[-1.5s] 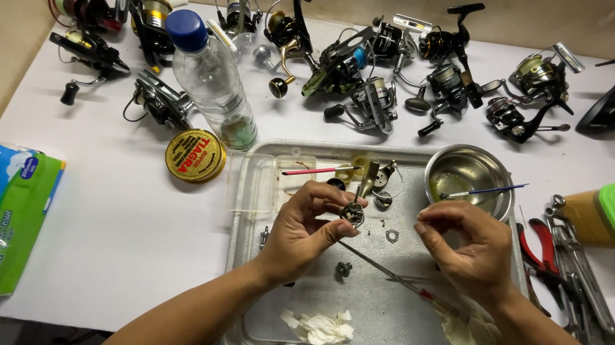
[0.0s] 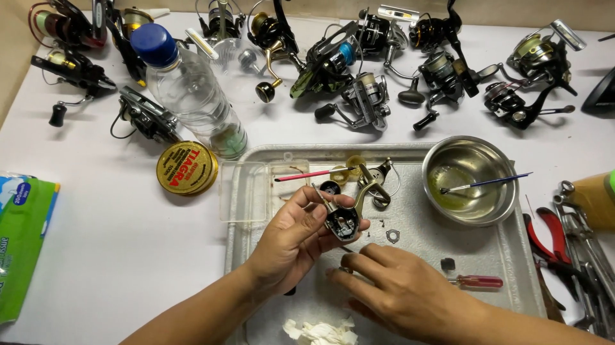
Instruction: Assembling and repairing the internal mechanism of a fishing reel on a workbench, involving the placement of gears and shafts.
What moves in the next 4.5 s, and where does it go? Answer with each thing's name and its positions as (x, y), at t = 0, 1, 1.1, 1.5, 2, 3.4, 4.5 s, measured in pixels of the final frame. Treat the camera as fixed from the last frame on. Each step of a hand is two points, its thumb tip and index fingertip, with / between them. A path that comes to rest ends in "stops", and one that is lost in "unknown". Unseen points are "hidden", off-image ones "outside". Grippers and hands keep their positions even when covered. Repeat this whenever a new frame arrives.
bronze fishing reel body: (343, 222) (354, 236) (354, 236) (359, 244) (355, 237) (364, 254) (364, 255)
silver drive gear with shaft: hidden (365, 292) (379, 289) (389, 249) (409, 261) hidden hidden
left hand: (324, 209)/(330, 204) (333, 221)/(338, 213) (333, 226)/(337, 215) (340, 235)/(341, 224) (337, 228)/(337, 221) (350, 238)/(346, 235) (353, 245)/(344, 239)
right hand: (343, 293)/(332, 272) (371, 304)/(369, 305) (382, 305)/(385, 299) (396, 264)/(394, 255) (407, 234)/(407, 234) (392, 256)/(372, 237) (377, 266)/(377, 259)

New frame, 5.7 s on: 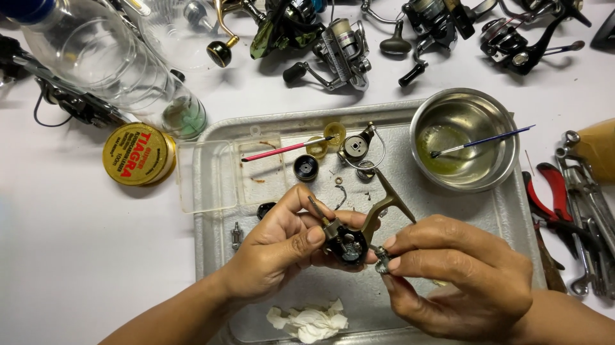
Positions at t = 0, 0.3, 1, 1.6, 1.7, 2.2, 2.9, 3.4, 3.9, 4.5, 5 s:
bronze fishing reel body: (347, 243) (346, 245) (351, 237) (348, 238) (347, 238) (348, 236) (345, 236) (344, 231) (341, 228) (339, 229) (347, 220)
silver drive gear with shaft: (381, 263) (383, 264) (366, 252) (362, 243) (361, 241) (357, 234) (350, 230) (349, 224) (345, 224) (343, 222) (353, 219)
left hand: (320, 234)/(331, 219) (318, 233)/(330, 218) (327, 238)/(322, 224) (335, 245)/(328, 232) (335, 244)/(326, 231) (336, 244)/(325, 232) (328, 226)/(313, 220) (330, 224)/(318, 218) (329, 222)/(315, 216) (330, 222)/(316, 218) (337, 234)/(326, 224)
right hand: (383, 268)/(395, 262) (382, 271)/(396, 264) (366, 261)/(377, 255) (356, 254)/(358, 246) (358, 251)/(356, 245) (365, 243)/(361, 238) (359, 233)/(355, 220) (357, 228)/(358, 219) (352, 230)/(352, 220) (349, 233)/(345, 221) (357, 229)/(364, 218)

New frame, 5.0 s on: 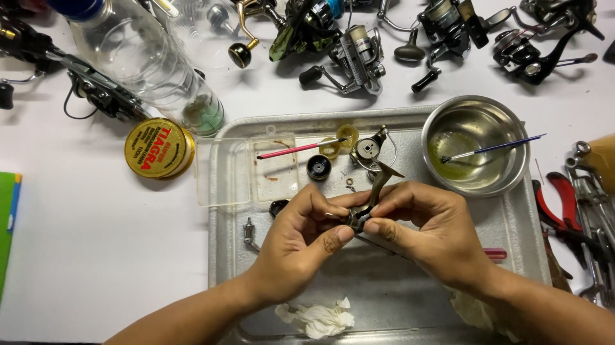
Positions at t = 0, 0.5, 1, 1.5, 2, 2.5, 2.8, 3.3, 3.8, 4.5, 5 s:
bronze fishing reel body: (358, 219) (364, 212) (364, 222) (362, 224) (364, 226) (362, 224) (362, 224) (364, 227) (364, 226) (368, 236) (375, 232)
silver drive gear with shaft: (364, 218) (369, 216) (370, 219) (371, 221) (373, 225) (370, 223) (370, 223) (372, 226) (371, 225) (376, 236) hidden
left hand: (349, 232)/(339, 221) (355, 225)/(367, 198) (363, 241)/(360, 217) (364, 251)/(354, 218) (366, 256)/(352, 224) (367, 252)/(353, 223) (368, 251)/(354, 222) (370, 256)/(352, 228) (371, 253)/(353, 225) (373, 259)/(349, 242) (370, 253)/(368, 246)
right hand: (368, 229)/(375, 218) (375, 227)/(411, 219) (376, 236)/(374, 206) (372, 235)/(379, 217) (368, 232)/(383, 218) (369, 236)/(381, 222) (370, 239)/(383, 225) (371, 241)/(387, 230) (370, 247)/(381, 228) (377, 249)/(388, 218) (376, 249)/(383, 235)

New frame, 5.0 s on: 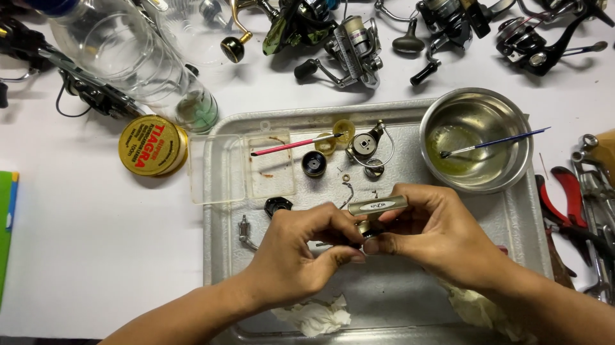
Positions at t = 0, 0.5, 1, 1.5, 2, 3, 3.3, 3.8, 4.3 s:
bronze fishing reel body: (368, 229) (358, 234) (360, 235) (360, 231) (357, 230) (353, 233) (350, 236) (360, 218) (362, 214)
left hand: (362, 251)/(360, 244) (353, 247)/(356, 229) (357, 247)/(372, 224) (358, 245)/(370, 221) (360, 222)/(364, 222) (346, 213)/(354, 212) (345, 210)/(338, 210) (349, 227)/(348, 219) (344, 215)/(347, 213)
right hand: (370, 247)/(377, 232) (366, 241)/(401, 229) (360, 251)/(401, 236) (362, 246)/(393, 230) (355, 250)/(376, 226) (364, 238)/(356, 217) (365, 233)/(355, 216) (372, 231)/(373, 209) (374, 230)/(362, 206)

